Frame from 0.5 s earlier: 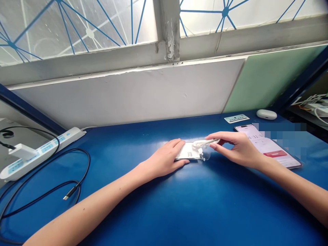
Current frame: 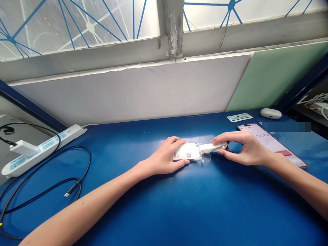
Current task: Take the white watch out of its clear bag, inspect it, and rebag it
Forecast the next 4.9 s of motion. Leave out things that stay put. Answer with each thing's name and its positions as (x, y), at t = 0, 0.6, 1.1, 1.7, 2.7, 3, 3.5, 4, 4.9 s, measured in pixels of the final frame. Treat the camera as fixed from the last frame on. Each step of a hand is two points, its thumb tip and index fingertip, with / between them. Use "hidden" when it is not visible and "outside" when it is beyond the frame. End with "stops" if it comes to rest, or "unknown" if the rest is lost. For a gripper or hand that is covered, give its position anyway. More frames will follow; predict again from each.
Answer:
clear plastic bag with white label: (189, 152) (190, 152) (191, 151) (192, 151) (192, 151) (191, 151) (191, 152) (191, 151) (198, 146)
white wristwatch: (212, 147) (204, 149) hidden hidden hidden hidden hidden hidden (202, 144)
right hand: (219, 150)/(213, 145) (207, 151)/(199, 149) (210, 150)/(201, 138) (209, 155)/(200, 135) (210, 149)/(202, 142) (205, 160)/(196, 150) (204, 160)/(193, 149) (203, 159)/(190, 151) (214, 140)/(212, 144)

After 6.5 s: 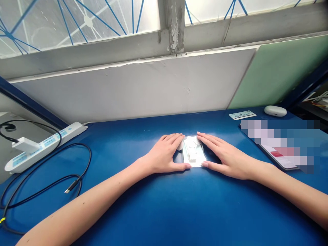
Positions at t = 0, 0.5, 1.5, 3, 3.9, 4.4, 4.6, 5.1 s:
right hand: (205, 164)/(197, 137) (204, 164)/(197, 137) (252, 125)/(248, 116) (279, 131)/(277, 122) (299, 146)/(283, 130) (294, 145)/(280, 131) (279, 134)/(276, 126) (273, 141)/(266, 124)

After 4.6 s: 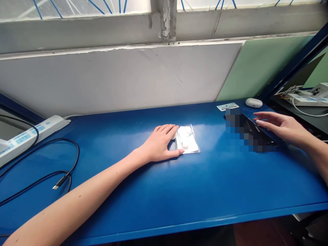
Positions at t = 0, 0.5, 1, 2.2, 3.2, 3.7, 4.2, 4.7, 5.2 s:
right hand: (255, 122)/(253, 116) (250, 128)/(246, 114) (252, 130)/(246, 116) (251, 124)/(246, 115) (258, 135)/(250, 116) (259, 131)/(252, 114) (253, 125)/(249, 117) (260, 123)/(251, 116) (206, 150)/(198, 123)

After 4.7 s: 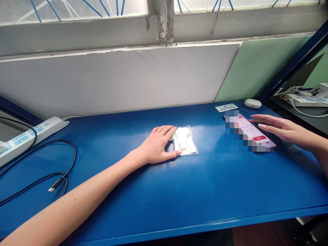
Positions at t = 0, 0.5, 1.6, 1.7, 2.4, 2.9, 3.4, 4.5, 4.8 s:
left hand: (181, 154)/(178, 129) (181, 155)/(179, 130) (173, 139)/(177, 132) (173, 139)/(177, 131) (178, 157)/(178, 132) (176, 156)/(175, 132) (176, 156)/(174, 132) (176, 157)/(175, 131) (175, 151)/(175, 133)
right hand: (258, 124)/(250, 118) (203, 152)/(196, 125) (193, 143)/(186, 134) (192, 147)/(185, 132) (194, 149)/(187, 130) (196, 148)/(187, 127) stops

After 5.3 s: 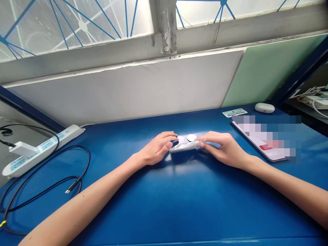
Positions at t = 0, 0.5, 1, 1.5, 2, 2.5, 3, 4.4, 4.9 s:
clear plastic bag with white label: (184, 146) (190, 143) (190, 144) (189, 144) (189, 144) (189, 144) (189, 144) (191, 146) (190, 147)
left hand: (174, 144)/(181, 141) (179, 160)/(179, 129) (179, 158)/(180, 136) (180, 157)/(180, 137) (179, 157)/(177, 138) (180, 156)/(176, 136) (181, 154)/(179, 136) (186, 156)/(183, 139) (185, 156)/(182, 140)
right hand: (200, 145)/(193, 144) (200, 136)/(200, 138) (201, 138)/(199, 132) (201, 153)/(195, 134) (205, 156)/(197, 133) (205, 156)/(197, 134) (204, 155)/(197, 132) (203, 145)/(190, 139) (203, 144)/(190, 139)

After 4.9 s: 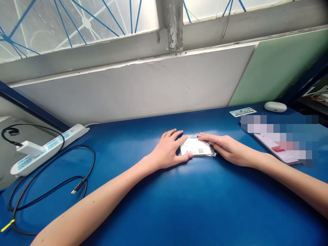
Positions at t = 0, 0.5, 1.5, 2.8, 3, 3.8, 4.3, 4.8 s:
right hand: (211, 144)/(196, 139) (210, 146)/(203, 146) (208, 149)/(204, 145) (208, 147)/(203, 144) (209, 148)/(203, 144) (209, 147)/(202, 143) (212, 146)/(206, 143) (220, 144)/(215, 142)

